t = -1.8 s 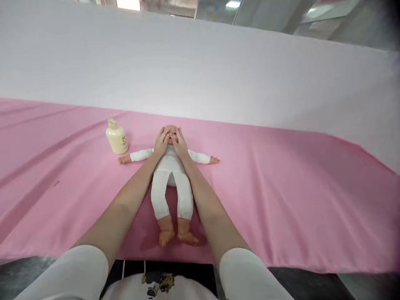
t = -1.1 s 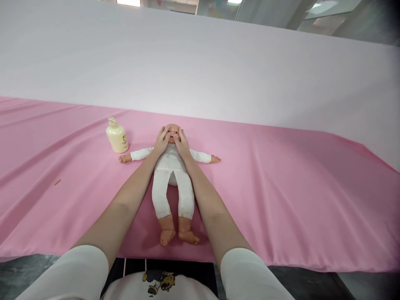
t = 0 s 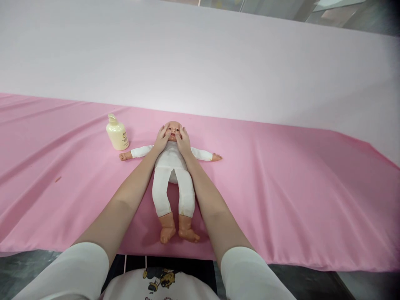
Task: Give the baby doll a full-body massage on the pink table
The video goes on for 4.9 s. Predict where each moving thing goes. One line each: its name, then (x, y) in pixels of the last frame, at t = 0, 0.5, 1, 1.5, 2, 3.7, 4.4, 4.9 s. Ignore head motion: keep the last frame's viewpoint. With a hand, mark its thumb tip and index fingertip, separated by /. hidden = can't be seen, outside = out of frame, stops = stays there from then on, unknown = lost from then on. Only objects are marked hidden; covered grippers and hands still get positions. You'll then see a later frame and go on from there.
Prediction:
right hand: (175, 131)/(178, 124) (184, 128)/(182, 126) (182, 129)/(181, 126) (181, 129)/(182, 126) (183, 130)/(182, 127) (178, 132)/(183, 128) unknown

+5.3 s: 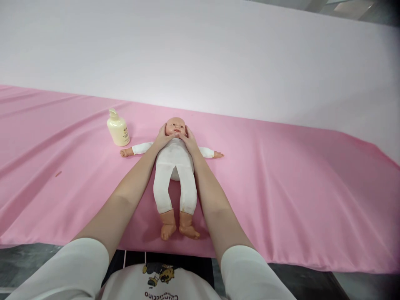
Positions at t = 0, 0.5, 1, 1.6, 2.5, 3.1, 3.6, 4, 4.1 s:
left hand: (176, 134)/(166, 122) (175, 133)/(166, 123) (167, 127)/(167, 122) (172, 137)/(167, 122) (172, 129)/(168, 122) (172, 128)/(168, 122) (170, 132)/(168, 122) (174, 137)/(168, 121) (175, 137)/(168, 121)

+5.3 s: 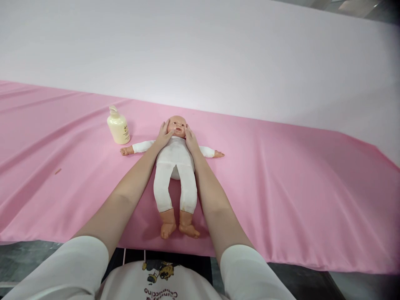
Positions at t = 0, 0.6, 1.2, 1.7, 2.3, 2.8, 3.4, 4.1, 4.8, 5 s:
left hand: (174, 128)/(169, 120) (175, 128)/(174, 120) (177, 128)/(176, 122) (173, 127)/(169, 120) (167, 123)/(169, 119) unknown
right hand: (185, 127)/(186, 123) (181, 129)/(182, 120) (182, 128)/(180, 121) (182, 127)/(187, 123) (185, 126)/(186, 121) (188, 125)/(184, 124) (180, 131)/(186, 119) (183, 132)/(186, 125) (178, 134)/(186, 124) (177, 136)/(186, 124)

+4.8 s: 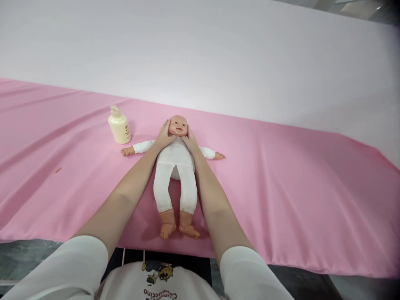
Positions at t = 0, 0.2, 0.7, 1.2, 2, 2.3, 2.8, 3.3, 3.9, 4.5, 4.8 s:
left hand: (176, 137)/(171, 119) (176, 136)/(171, 119) (170, 129)/(170, 120) (172, 132)/(173, 120) (174, 134)/(181, 123) (177, 131)/(183, 128) (129, 95)/(136, 94) (119, 101)/(120, 111) (117, 102)/(119, 111) (126, 98)/(128, 106) (155, 96)/(159, 100)

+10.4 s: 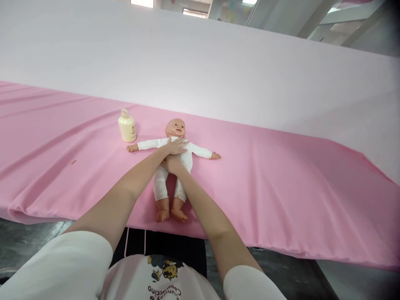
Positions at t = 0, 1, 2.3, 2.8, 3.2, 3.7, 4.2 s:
left hand: (187, 150)/(189, 142) (173, 151)/(175, 141) (171, 146)/(173, 139) (173, 148)/(178, 141) (173, 148)/(177, 148) (175, 151)/(180, 154) (174, 146)/(176, 140)

